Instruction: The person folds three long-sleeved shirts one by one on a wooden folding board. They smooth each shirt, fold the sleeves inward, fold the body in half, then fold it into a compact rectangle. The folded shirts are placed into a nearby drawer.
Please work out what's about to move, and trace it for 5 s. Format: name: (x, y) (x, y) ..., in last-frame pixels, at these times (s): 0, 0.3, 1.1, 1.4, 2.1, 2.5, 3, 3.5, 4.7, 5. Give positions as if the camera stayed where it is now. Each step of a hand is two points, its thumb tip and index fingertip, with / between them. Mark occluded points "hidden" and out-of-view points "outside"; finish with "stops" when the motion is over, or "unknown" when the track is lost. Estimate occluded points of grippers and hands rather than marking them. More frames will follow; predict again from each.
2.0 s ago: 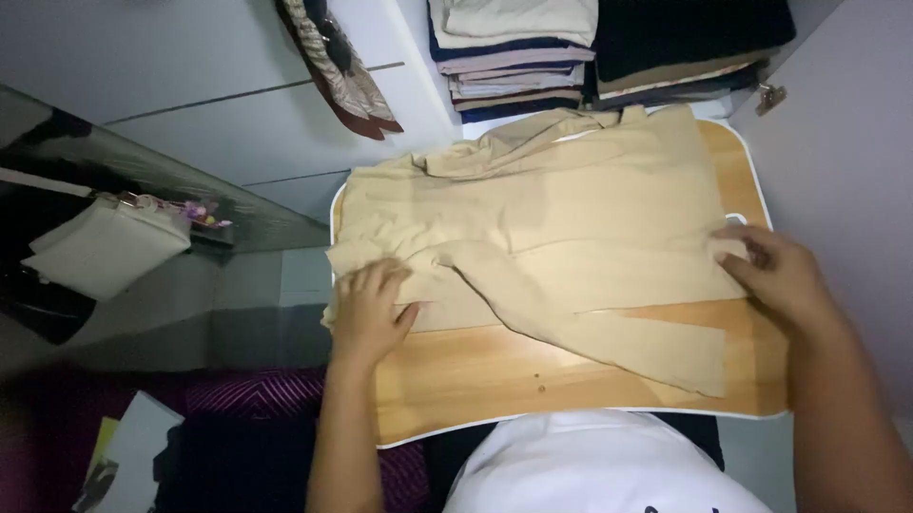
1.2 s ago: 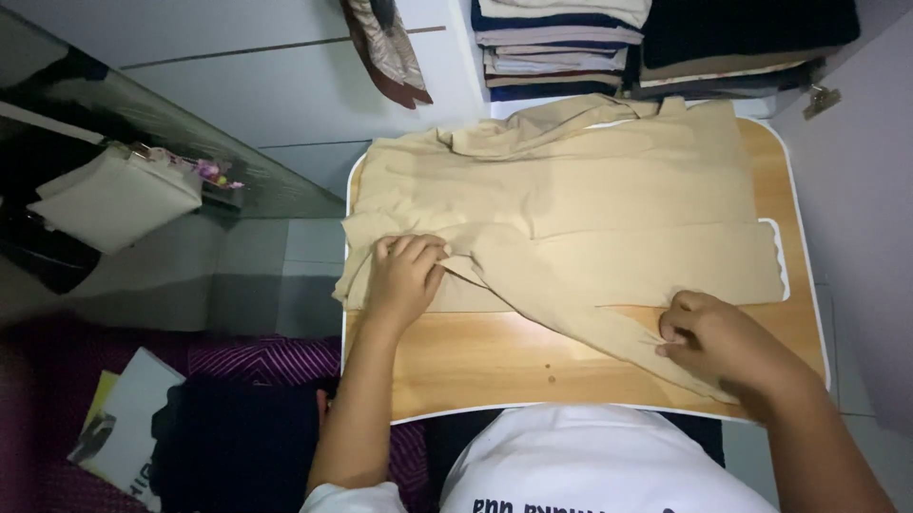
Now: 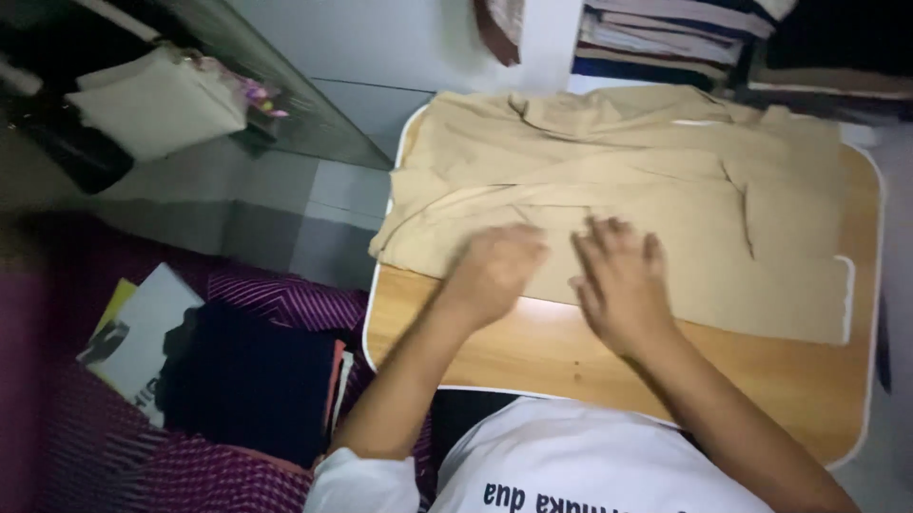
beige long-sleeved shirt: (613, 207) (610, 210) (612, 210) (613, 214) (623, 214) (617, 212) (615, 213) (614, 211) (616, 215) (623, 228)
left hand: (510, 261)/(527, 245) (534, 290)/(547, 247) (482, 203)/(491, 172) (493, 198)/(490, 191) (469, 240)/(477, 232) (444, 256)/(468, 243) (550, 217)/(531, 197) (572, 223)/(571, 228) (571, 254)/(586, 218) (573, 266)/(584, 229)
right hand: (585, 277)/(584, 238) (718, 303)/(746, 257) (810, 240)/(829, 221) (780, 234)/(812, 226) (844, 267)/(831, 255) (825, 289)/(807, 289) (831, 299)/(809, 274) (831, 286)/(819, 270) (668, 258)/(676, 215) (732, 269)/(750, 230)

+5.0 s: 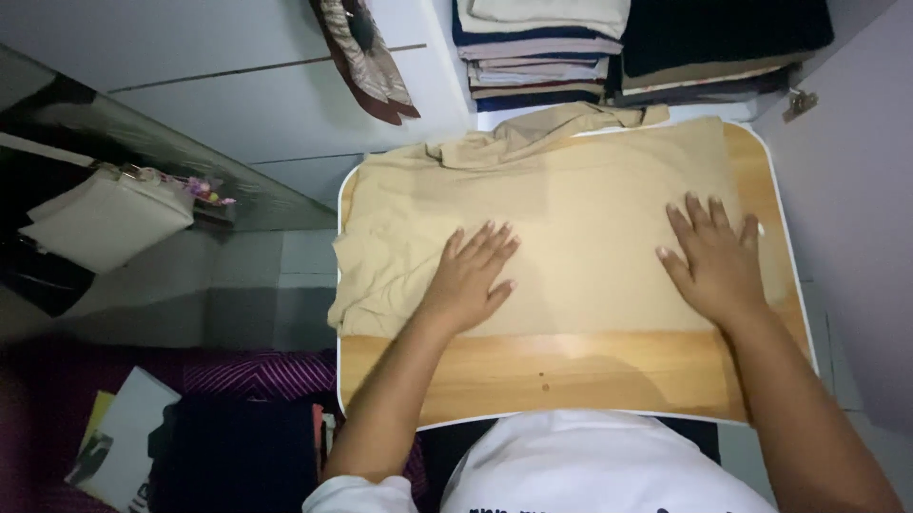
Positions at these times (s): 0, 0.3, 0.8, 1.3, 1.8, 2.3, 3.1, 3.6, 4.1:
beige long-sleeved shirt: (553, 235) (558, 272) (558, 268) (556, 264) (561, 268) (561, 239) (569, 271) (571, 274) (551, 277)
left hand: (513, 281)/(517, 244) (528, 335)/(530, 291) (429, 242)/(419, 209) (506, 254)/(514, 218) (413, 190)/(389, 166) (390, 160)/(376, 153) (389, 282)/(399, 264) (404, 263)/(394, 236) (408, 265)/(394, 248)
right hand: (661, 250)/(669, 211) (681, 290)/(695, 248) (639, 220)/(642, 181) (574, 230)/(569, 193) (679, 176)/(678, 163) (703, 139)/(695, 128) (741, 268)/(723, 261) (668, 259)/(661, 226) (558, 264)/(570, 206)

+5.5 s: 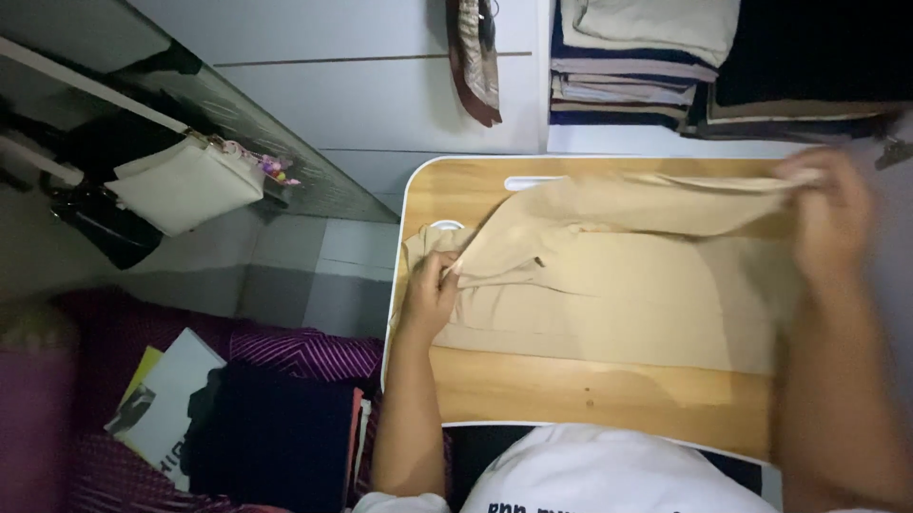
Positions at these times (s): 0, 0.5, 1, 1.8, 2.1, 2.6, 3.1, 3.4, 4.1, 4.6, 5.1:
beige long-sleeved shirt: (606, 292) (619, 313) (626, 311) (624, 302) (625, 304) (629, 305) (615, 303) (610, 303) (619, 302) (607, 299) (544, 299)
left hand: (453, 267)/(451, 268) (499, 283)/(489, 287) (521, 365)/(526, 353) (490, 281)/(491, 275) (469, 243)/(456, 242) (454, 265)/(451, 256) (491, 268)/(491, 247) (543, 319)/(530, 264) (559, 302)/(556, 254) (560, 303)/(556, 260) (527, 310)/(558, 251)
right hand: (804, 191)/(784, 176) (886, 425)/(903, 413) outside (846, 289)/(880, 276) (847, 283)/(821, 276) (534, 341)/(536, 321) (530, 338)/(523, 327) (715, 300)/(736, 262) (762, 301)/(801, 264) (794, 295)/(829, 294) (646, 253)/(666, 217)

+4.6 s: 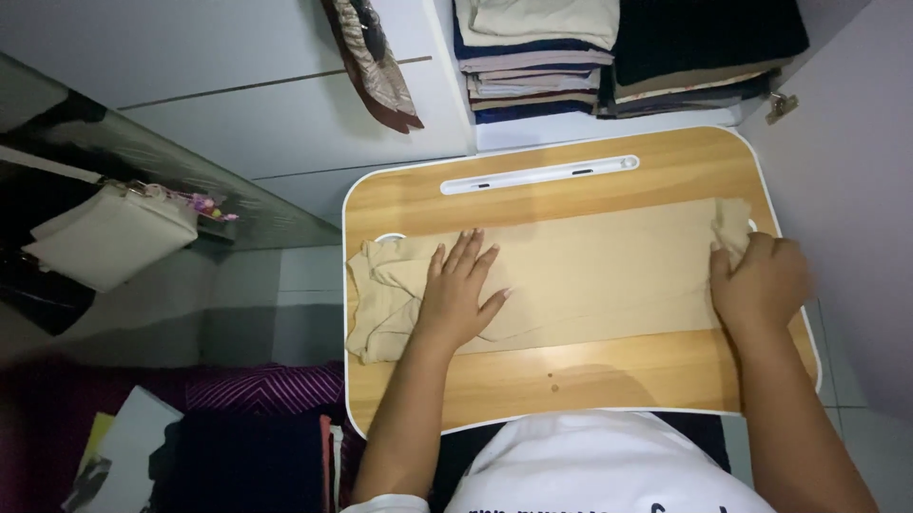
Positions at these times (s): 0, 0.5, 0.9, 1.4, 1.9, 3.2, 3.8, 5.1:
beige long-sleeved shirt: (553, 281) (488, 290) (465, 287) (446, 305) (446, 295) (532, 254) (533, 256) (548, 245)
left hand: (508, 292)/(498, 251) (471, 304)/(496, 241) (413, 289)/(436, 244) (383, 286)/(333, 264) (373, 290)/(337, 259) (464, 252)/(429, 220) (464, 240)/(431, 221) (559, 253)/(548, 211)
right hand: (719, 249)/(750, 243) (573, 230)/(585, 194) (527, 246)/(521, 231) (530, 279)/(533, 230) (516, 293)/(501, 254) (599, 224)/(619, 185) (597, 214)/(632, 174) (559, 235)/(556, 202)

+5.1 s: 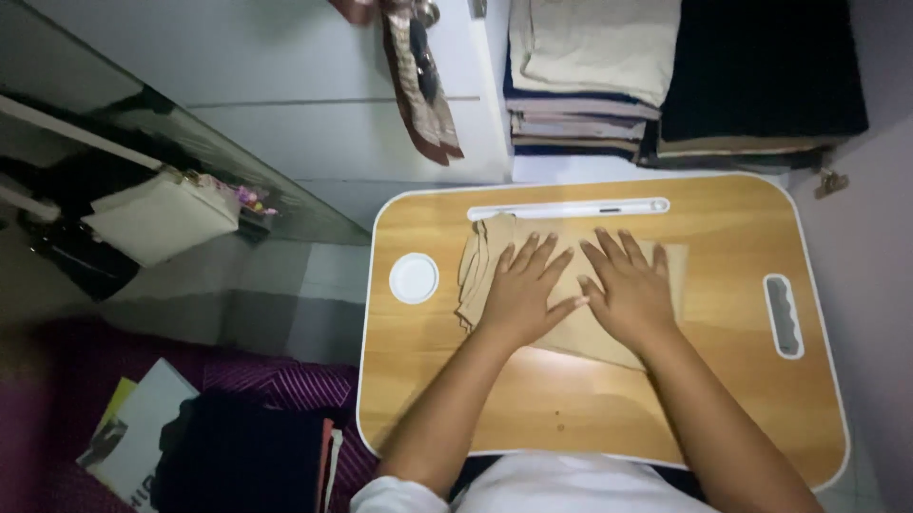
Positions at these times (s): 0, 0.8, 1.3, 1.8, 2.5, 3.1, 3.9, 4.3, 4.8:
beige long-sleeved shirt: (571, 289) (557, 295) (545, 295) (556, 295) (560, 315) (788, 96) (751, 77) (739, 98) (763, 71)
left hand: (580, 300)/(575, 256) (563, 321)/(555, 279) (533, 300)/(523, 259) (522, 307)/(494, 277) (540, 320)/(498, 257) (738, 73)/outside (733, 64)/(699, 35) (735, 66)/(703, 36) (729, 107)/(745, 60)
right hand: (583, 281)/(584, 247) (555, 300)/(548, 264) (552, 286)/(551, 250) (594, 295)/(610, 253) (589, 332)/(574, 299) (872, 82)/(860, 27) (780, 26)/(785, 37) (775, 40)/(776, 58) (751, 71)/(759, 32)

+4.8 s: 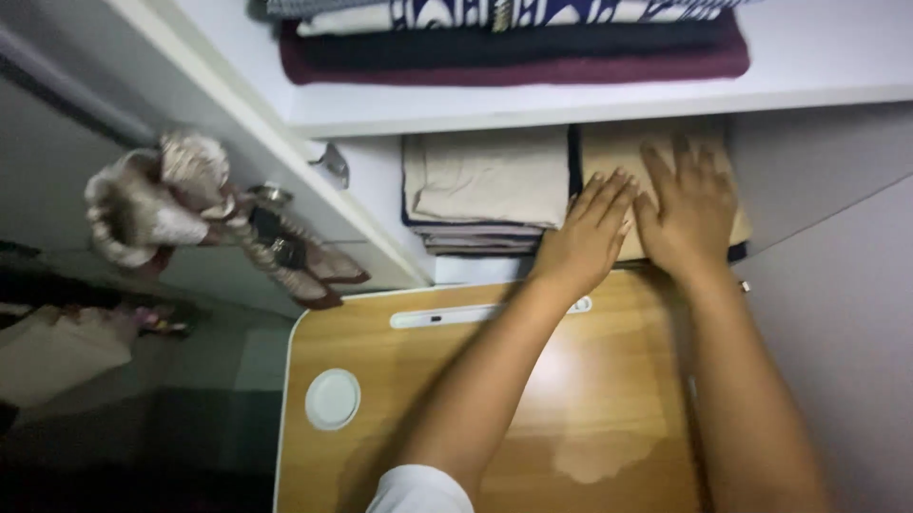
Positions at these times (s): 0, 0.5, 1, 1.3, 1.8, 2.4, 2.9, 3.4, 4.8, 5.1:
beige long-sleeved shirt: (656, 185) (643, 196) (611, 244) stops
navy blue shirt: outside outside outside outside outside outside outside (372, 437) (539, 405) (584, 387)
left hand: (628, 223)/(635, 181) (492, 358)/(488, 320) (433, 399)/(420, 356) (426, 399)/(420, 364) outside outside outside outside (559, 326)/(554, 320) (570, 311)/(572, 308)
right hand: (643, 189)/(646, 151) (634, 220)/(639, 184) (532, 371)/(533, 334) (538, 363)/(537, 327) outside outside outside (409, 368)/(380, 374) (649, 418)/(666, 431) (659, 414)/(681, 400)

